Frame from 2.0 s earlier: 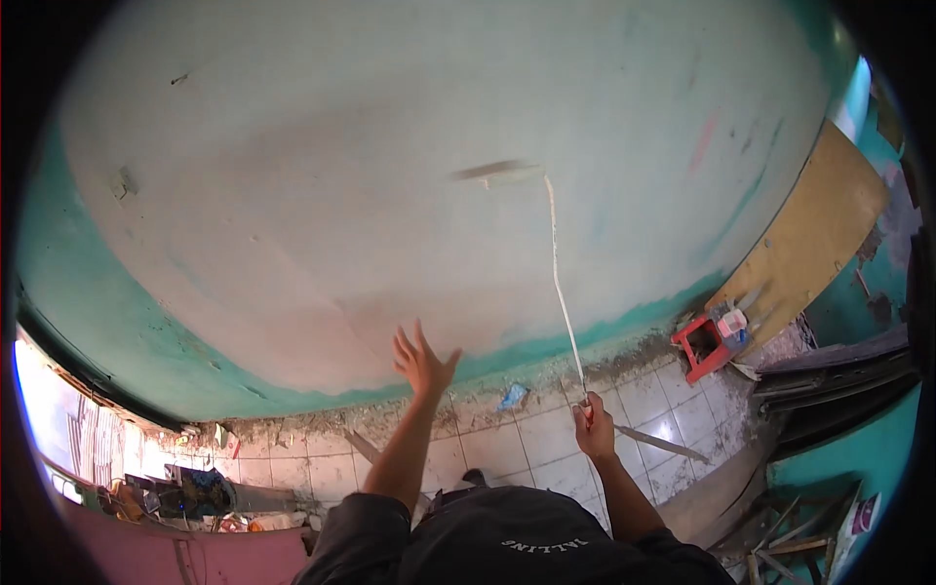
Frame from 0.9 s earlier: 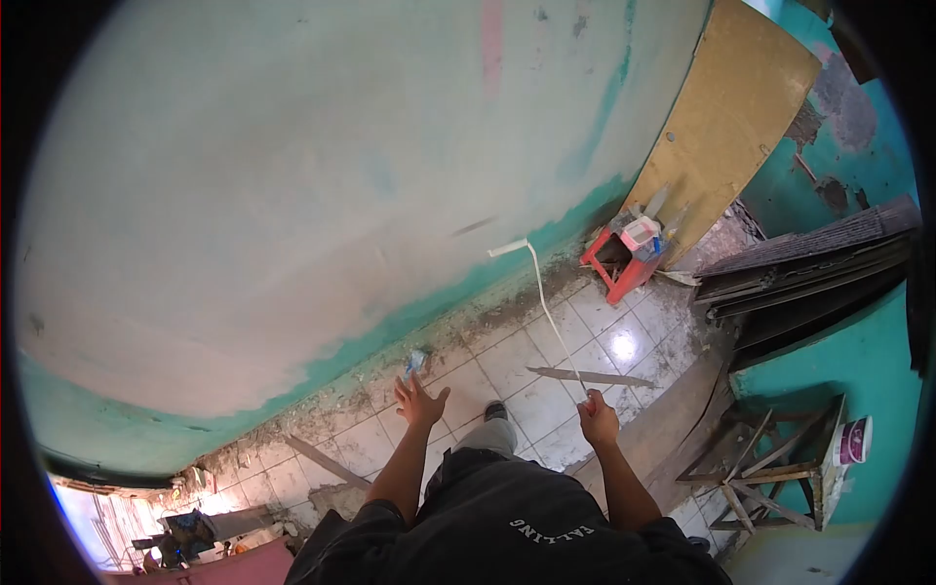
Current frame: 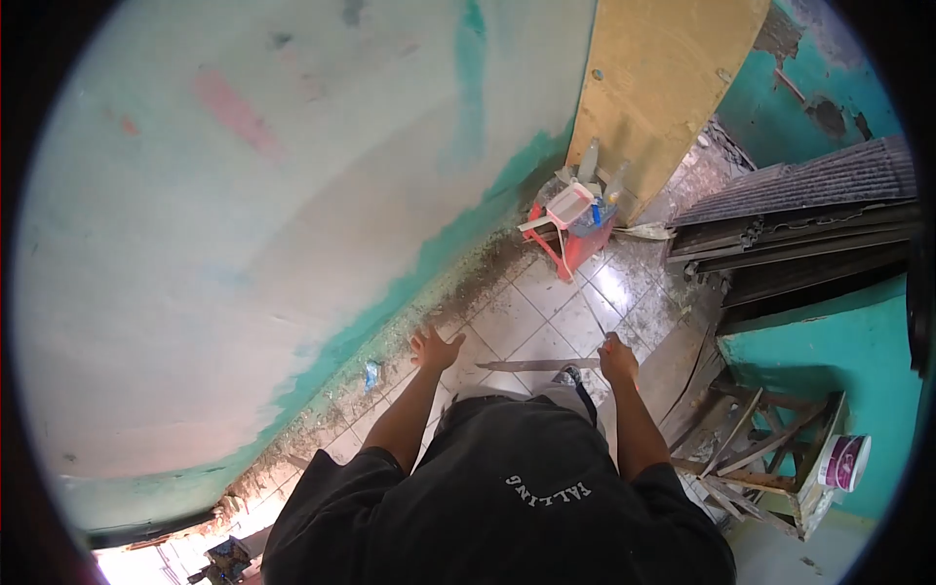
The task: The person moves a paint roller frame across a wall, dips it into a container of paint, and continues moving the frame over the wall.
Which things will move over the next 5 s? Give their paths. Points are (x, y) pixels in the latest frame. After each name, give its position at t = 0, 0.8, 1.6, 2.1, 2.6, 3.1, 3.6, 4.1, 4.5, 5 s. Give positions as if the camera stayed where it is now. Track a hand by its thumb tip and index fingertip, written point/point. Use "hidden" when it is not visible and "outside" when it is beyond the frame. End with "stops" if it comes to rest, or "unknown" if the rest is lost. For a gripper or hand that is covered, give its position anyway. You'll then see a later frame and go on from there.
long paint roller with orange handle: (585, 295) (630, 217) (613, 216) (621, 197) stops
left hand: (466, 340)/(429, 323) (530, 239)/(503, 232) (563, 247)/(539, 250) (571, 221)/(548, 229) (575, 213)/(554, 224) (577, 216)/(554, 224) (576, 230)/(553, 232) (583, 217)/(556, 228) (578, 218)/(560, 223) (557, 212)/(555, 226)
right hand: (599, 353)/(607, 340) (653, 238)/(655, 235) (617, 219)/(620, 223) (628, 197)/(626, 199) stops

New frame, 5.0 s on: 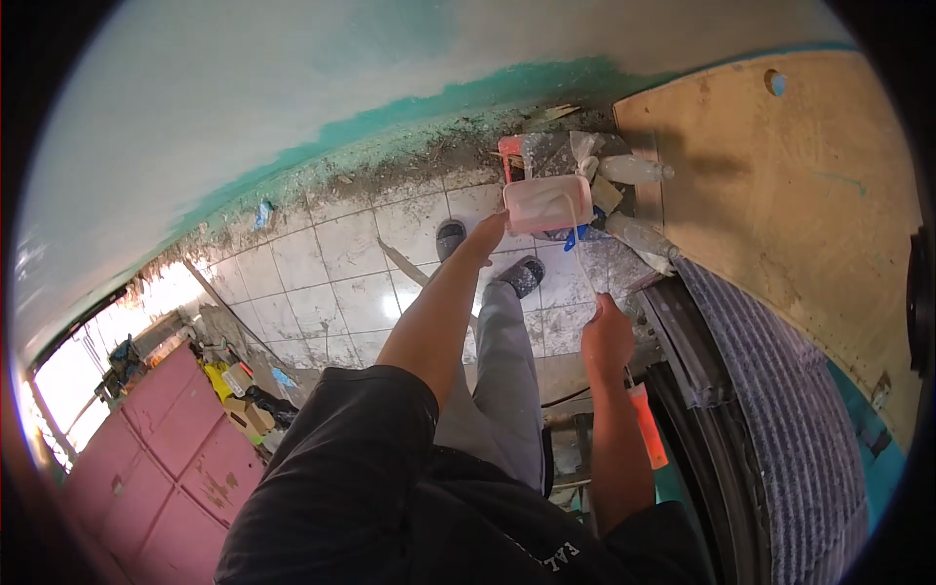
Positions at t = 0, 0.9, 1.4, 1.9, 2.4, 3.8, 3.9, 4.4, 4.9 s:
long paint roller with orange handle: (598, 297) (604, 295) (609, 289) (615, 304) (618, 294) (587, 312) (587, 305) (593, 298) (603, 300)
left hand: (509, 209)/(503, 212) (506, 196)/(500, 215) (508, 193)/(507, 214) (522, 199)/(508, 211) (522, 217)/(509, 214) (505, 252)/(504, 216) stops
right hand: (601, 311)/(600, 298) (609, 303)/(606, 298) (612, 307)/(610, 294) (618, 312)/(616, 304) (620, 309)/(618, 298) (589, 318)/(588, 309) (588, 313)/(587, 304) (596, 305)/(594, 297) (605, 306)/(603, 298)

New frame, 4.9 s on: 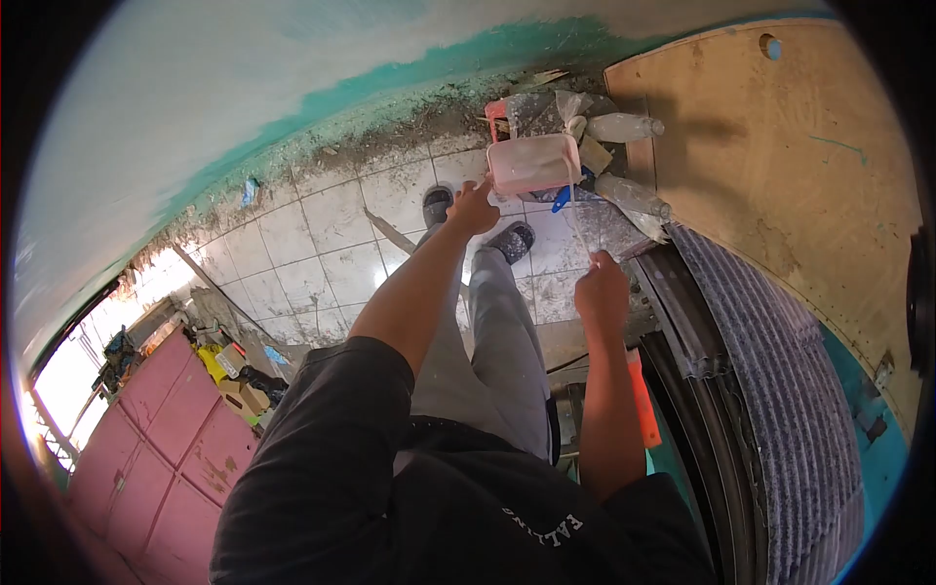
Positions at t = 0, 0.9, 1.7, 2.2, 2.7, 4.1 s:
long paint roller with orange handle: (592, 259) (571, 273) (567, 268) (570, 267) (578, 260) (604, 304)
right hand: (594, 266)/(592, 257) (573, 287)/(575, 275) (568, 285)/(570, 270) (573, 286)/(574, 270) (583, 279)/(582, 265) (606, 324)/(608, 307)

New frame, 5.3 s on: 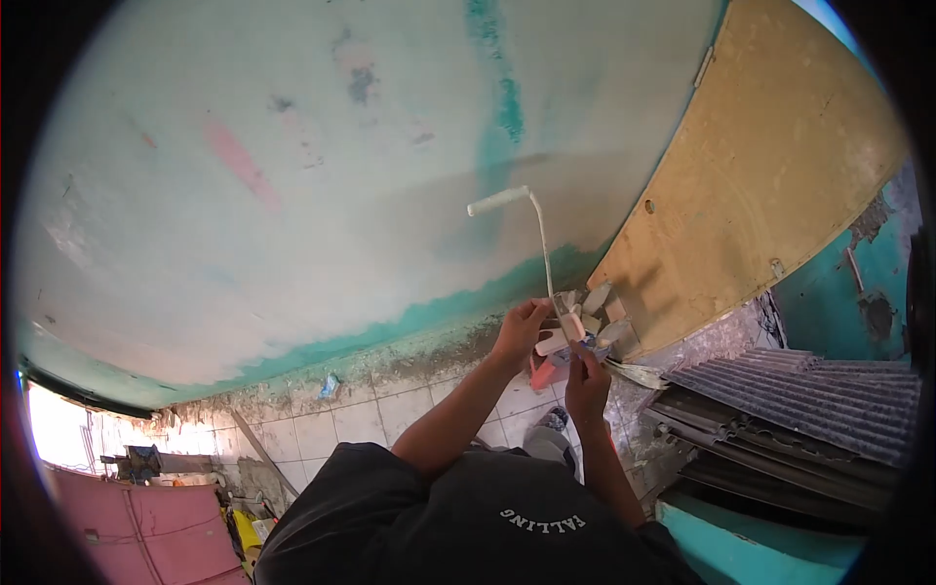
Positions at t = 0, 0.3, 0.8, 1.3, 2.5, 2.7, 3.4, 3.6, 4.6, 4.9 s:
long paint roller with orange handle: (551, 292) (476, 345) (387, 394) (270, 438) (132, 364) (136, 335) (85, 292) (79, 290) (120, 308) (85, 293)
left hand: (548, 300)/(551, 308) (472, 352)/(477, 355) (382, 397)/(391, 397) (266, 445)/(273, 444) (119, 380)/(126, 375) (122, 375)/(127, 367) (81, 334)/(79, 329) (69, 323)/(63, 316) (71, 310)/(59, 304) (73, 310)/(58, 301)
right hand: (574, 359)/(572, 346) (498, 408)/(501, 401) (431, 452)/(436, 443) (334, 495)/(336, 485) (189, 432)/(197, 426) (168, 404)/(175, 401) (112, 361)/(116, 354) (108, 358)/(112, 350) (141, 378)/(145, 370) (110, 352)/(115, 347)

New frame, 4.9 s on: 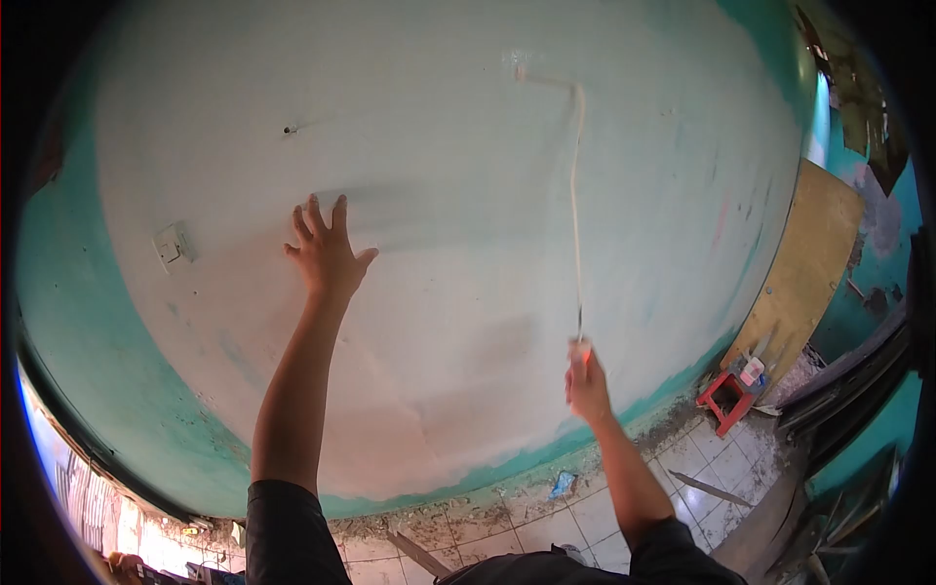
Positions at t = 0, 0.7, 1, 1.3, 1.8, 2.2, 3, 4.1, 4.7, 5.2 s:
long paint roller with orange handle: (576, 227) (574, 249) (588, 161) (565, 280) (610, 141) (603, 218) (613, 198) (591, 156) (578, 143) (564, 223)
right hand: (575, 351)/(568, 349) (572, 376)/(568, 372) (587, 286)/(576, 300) (558, 405)/(555, 400) (611, 250)/(597, 268) (593, 338)/(582, 346) (611, 312)/(599, 316) (591, 271)/(574, 281) (584, 252)/(566, 272) (555, 343)/(542, 350)

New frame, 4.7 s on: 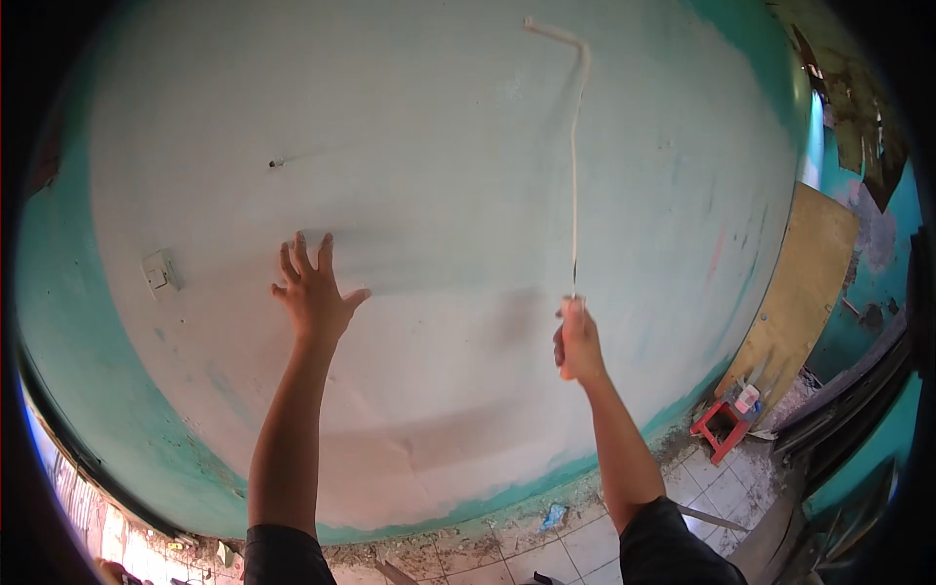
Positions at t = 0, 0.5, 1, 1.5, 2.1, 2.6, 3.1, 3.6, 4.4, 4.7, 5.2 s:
long paint roller with orange handle: (573, 183) (557, 265) (567, 257) (595, 158) (567, 206) (555, 303) (567, 198) (572, 161) (558, 159) (537, 290) (537, 275)
right hand: (577, 298)/(558, 317) (546, 388)/(532, 394) (554, 379)/(542, 391) (598, 279)/(577, 305) (565, 332)/(549, 351) (552, 430)/(544, 427) (572, 332)/(560, 351) (580, 283)/(563, 304) (567, 298)/(559, 308) (539, 416)/(532, 415) (544, 390)/(541, 394)

